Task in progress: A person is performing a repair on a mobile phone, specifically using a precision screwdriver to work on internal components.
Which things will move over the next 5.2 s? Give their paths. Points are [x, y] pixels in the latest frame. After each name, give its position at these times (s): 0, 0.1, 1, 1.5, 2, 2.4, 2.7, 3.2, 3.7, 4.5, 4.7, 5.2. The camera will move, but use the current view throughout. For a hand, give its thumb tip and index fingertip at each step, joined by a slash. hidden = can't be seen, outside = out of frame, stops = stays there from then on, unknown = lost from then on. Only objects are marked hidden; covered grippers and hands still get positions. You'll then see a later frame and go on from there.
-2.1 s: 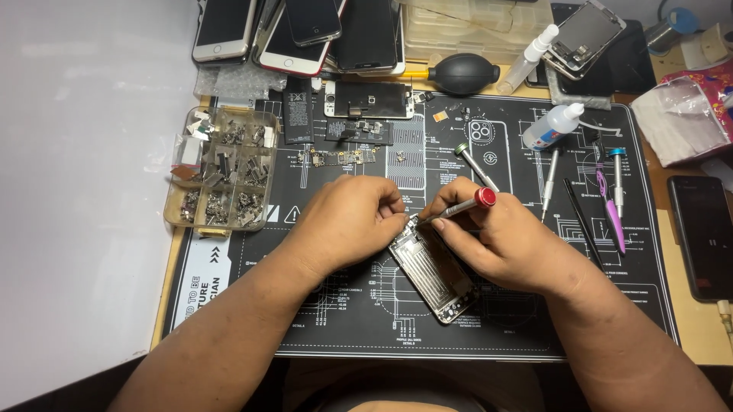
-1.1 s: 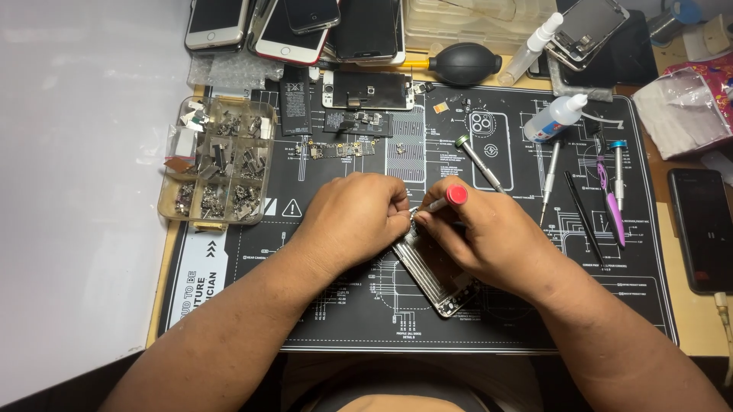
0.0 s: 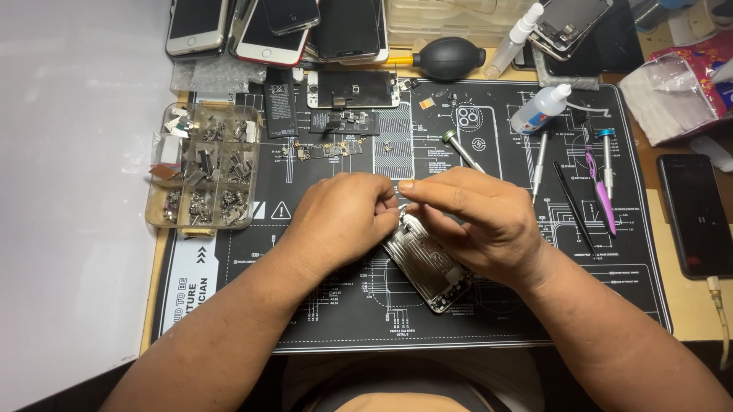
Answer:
red-capped precision screwdriver: [408, 203] [406, 205] [410, 203] [412, 202] [408, 201] [412, 202] [410, 204] [411, 204] [457, 177] [518, 152] [512, 156] [509, 163]
left hand: [384, 208]/[384, 221] [384, 208]/[384, 220] [384, 209]/[384, 223] [381, 209]/[384, 223] [381, 210]/[383, 222] [381, 209]/[384, 222] [381, 209]/[384, 223] [382, 210]/[384, 221] [381, 213]/[383, 224] [352, 129]/[342, 143] [340, 119]/[332, 140] [330, 110]/[323, 119]
right hand: [419, 206]/[406, 188] [418, 205]/[403, 193] [410, 200]/[410, 169] [424, 197]/[410, 164] [417, 199]/[404, 171] [415, 196]/[406, 170] [423, 197]/[408, 168] [415, 198]/[410, 169] [461, 176]/[493, 123] [505, 140]/[514, 93] [506, 155]/[500, 115] [504, 161]/[498, 125]

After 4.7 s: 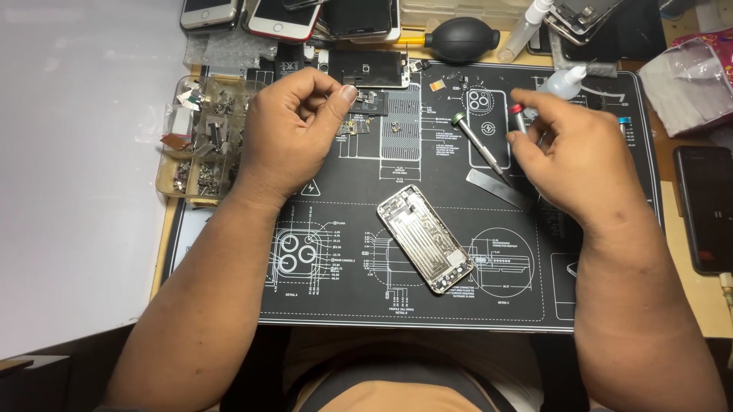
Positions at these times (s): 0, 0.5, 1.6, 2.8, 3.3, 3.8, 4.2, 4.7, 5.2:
red-capped precision screwdriver: [522, 132] [519, 141] [521, 136] hidden hidden [545, 141] stops
green-capped precision screwdriver: [480, 147] [480, 147] [480, 147] [502, 129] [504, 130] [496, 134] [531, 133] stops
tiny metal phone part: [396, 128] [396, 128] [396, 128] hidden [386, 145] [389, 146] [383, 167] hidden hidden
left hand: [350, 91]/[341, 113] [341, 81]/[333, 91] [334, 79]/[333, 100] [397, 134]/[407, 112] [376, 146]/[376, 123] [386, 143]/[386, 133] [382, 173]/[385, 165] [373, 205]/[379, 191] [375, 208]/[381, 195]
right hand: [517, 137]/[513, 96] [515, 145]/[511, 108] [503, 141]/[509, 106] [507, 139]/[514, 147] [509, 141]/[515, 149] [490, 141]/[513, 139] [431, 193]/[429, 172] [457, 167]/[448, 152] [469, 167]/[457, 153]

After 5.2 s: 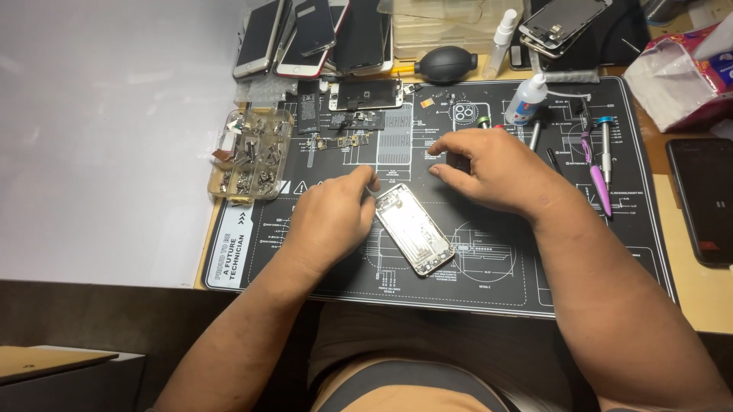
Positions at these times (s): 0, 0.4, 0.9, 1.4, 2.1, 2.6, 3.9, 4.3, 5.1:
left hand: [363, 201]/[369, 191] [370, 200]/[373, 190] [383, 206]/[379, 202] [369, 209]/[372, 189] [369, 207]/[375, 200] [365, 208]/[370, 199] [367, 228]/[364, 182] stops
right hand: [441, 164]/[432, 154] [440, 165]/[430, 154] [439, 170]/[428, 156] [440, 172]/[429, 156] [435, 173]/[424, 159] [435, 174]/[424, 159] [394, 213]/[394, 216] [383, 217]/[387, 215] [377, 216]/[390, 214]

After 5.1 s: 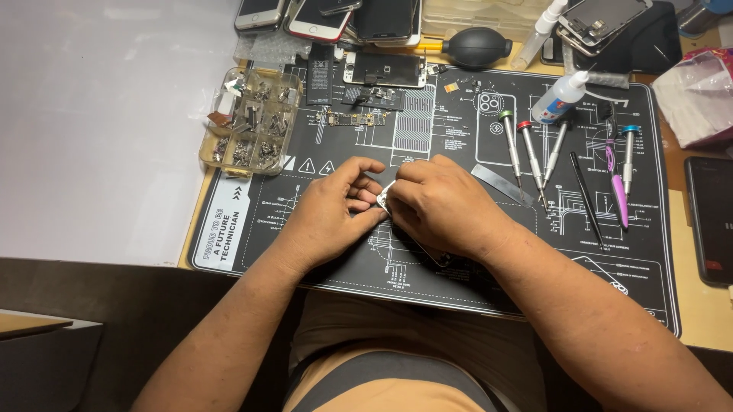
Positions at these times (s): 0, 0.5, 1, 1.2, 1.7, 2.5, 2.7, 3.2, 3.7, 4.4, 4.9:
left hand: [380, 216]/[381, 170] [378, 215]/[381, 169] [380, 215]/[380, 173] [381, 215]/[380, 173] [380, 215]/[380, 176] [381, 216]/[381, 171] [383, 213]/[386, 180] [382, 212]/[387, 180] [383, 211]/[386, 178] [384, 208]/[388, 198] [381, 202]/[388, 205]
right hand: [391, 204]/[406, 204] [389, 202]/[404, 199] [392, 199]/[407, 196] [395, 201]/[407, 196] [396, 206]/[406, 199] [392, 201]/[405, 200] [396, 200]/[407, 200] [393, 206]/[402, 200] [395, 204]/[400, 201] [398, 203]/[393, 202] [410, 201]/[401, 196]

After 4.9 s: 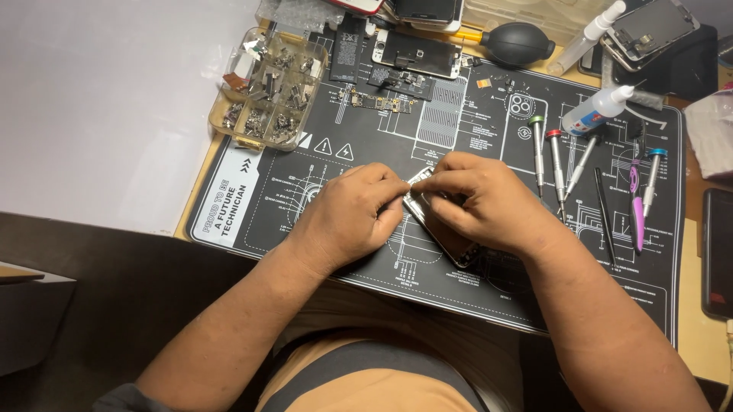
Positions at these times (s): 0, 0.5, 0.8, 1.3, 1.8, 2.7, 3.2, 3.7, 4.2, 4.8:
open silver phone housing: [447, 225] [445, 224] [445, 227] [443, 229] [442, 217] [440, 213] [441, 212] [444, 211] [446, 209] [439, 211]
left hand: [401, 194]/[407, 197] [389, 193]/[401, 183] [391, 192]/[397, 191] [392, 192]/[397, 189] [393, 193]/[398, 174] [414, 178]/[425, 167] [412, 176]/[415, 178] [412, 177]/[418, 178] [419, 169]/[416, 164] [426, 91]/[428, 98]
right hand: [430, 197]/[420, 190] [427, 200]/[415, 192] [424, 206]/[415, 200] [419, 204]/[412, 202] [446, 181]/[434, 168] [471, 173]/[460, 142] [470, 174]/[460, 144] [468, 175]/[459, 146] [466, 177]/[458, 146] [553, 157]/[565, 174]

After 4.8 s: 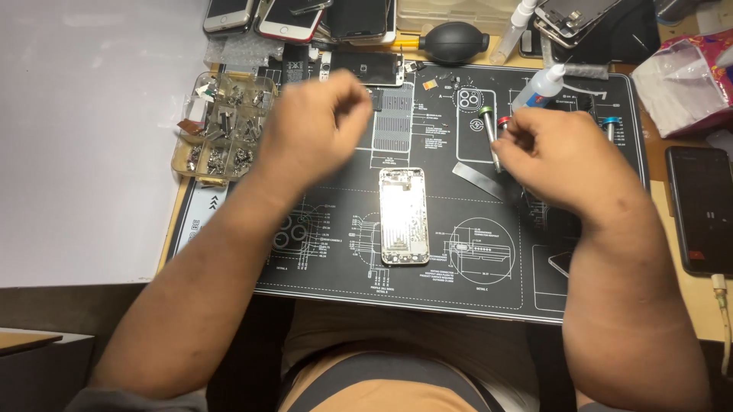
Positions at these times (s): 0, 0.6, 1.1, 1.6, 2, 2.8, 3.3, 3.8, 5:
red-capped precision screwdriver: [506, 132] [510, 142] [544, 74] [457, 116] [450, 117] [482, 106] [478, 108] [481, 111] [489, 115]
left hand: [363, 104]/[367, 110] [379, 61]/[378, 74] [375, 62]/[368, 79] [374, 69]/[378, 79] [379, 75]/[384, 85] [400, 114]/[408, 99] [405, 115]/[412, 108] [408, 111]/[412, 108] [371, 152]/[371, 152]
right hand: [503, 144]/[519, 158] [508, 148]/[523, 153] [558, 66]/[555, 74] [435, 124]/[438, 116] [427, 122]/[429, 116] [450, 112]/[446, 104] [448, 115]/[446, 106] [449, 116]/[447, 107] [451, 121]/[450, 110]

